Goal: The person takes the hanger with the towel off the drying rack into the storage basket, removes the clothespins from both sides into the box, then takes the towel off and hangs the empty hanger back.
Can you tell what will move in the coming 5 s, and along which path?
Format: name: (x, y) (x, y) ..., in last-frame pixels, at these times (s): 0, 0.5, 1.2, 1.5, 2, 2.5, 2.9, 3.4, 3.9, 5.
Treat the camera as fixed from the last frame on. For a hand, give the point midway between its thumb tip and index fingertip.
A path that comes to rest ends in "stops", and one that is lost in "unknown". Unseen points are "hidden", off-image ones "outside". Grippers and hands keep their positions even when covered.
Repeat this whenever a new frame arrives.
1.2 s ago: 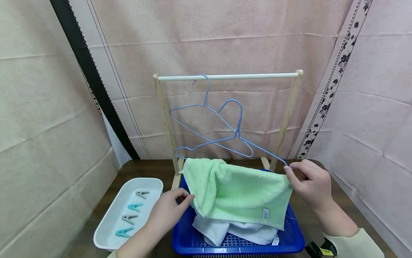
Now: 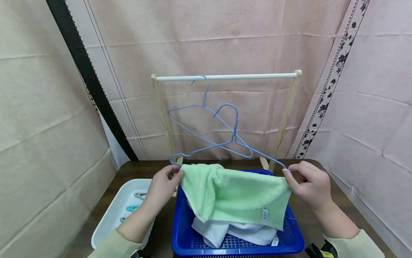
left hand: (181, 170) (183, 173) (189, 184) (192, 190) (193, 198) (192, 194) (189, 184) (194, 173) (195, 173) (199, 188)

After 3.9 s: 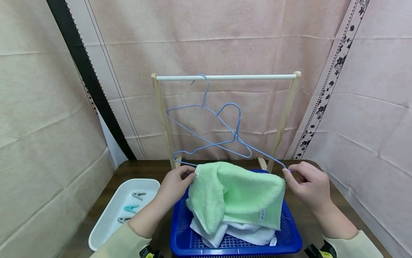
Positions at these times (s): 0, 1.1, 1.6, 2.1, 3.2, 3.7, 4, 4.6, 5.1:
green towel: (236, 195) (235, 195) (235, 195) (236, 195) (234, 195) (235, 196) (235, 196) (237, 211) (237, 213)
left hand: (195, 173) (198, 188) (199, 195) (200, 199) (205, 174) (209, 172) (209, 175) (213, 192) (211, 195)

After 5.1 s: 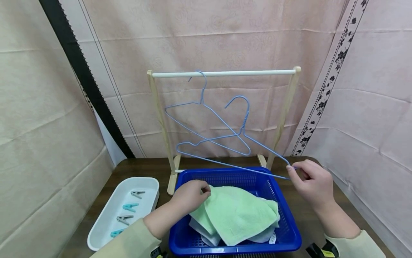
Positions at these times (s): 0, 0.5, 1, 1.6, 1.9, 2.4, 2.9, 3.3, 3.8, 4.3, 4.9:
blue wire hanger: (238, 145) (239, 143) (252, 128) (292, 106) (301, 107) (281, 110) (267, 105) (260, 104) (254, 108) (248, 113) hidden
left hand: (209, 194) (198, 184) (173, 157) (162, 144) (161, 138) (161, 126) stops
right hand: (288, 169) (292, 168) (309, 157) (348, 145) (357, 147) (338, 145) (315, 134) (305, 131) (294, 134) (287, 136) unknown

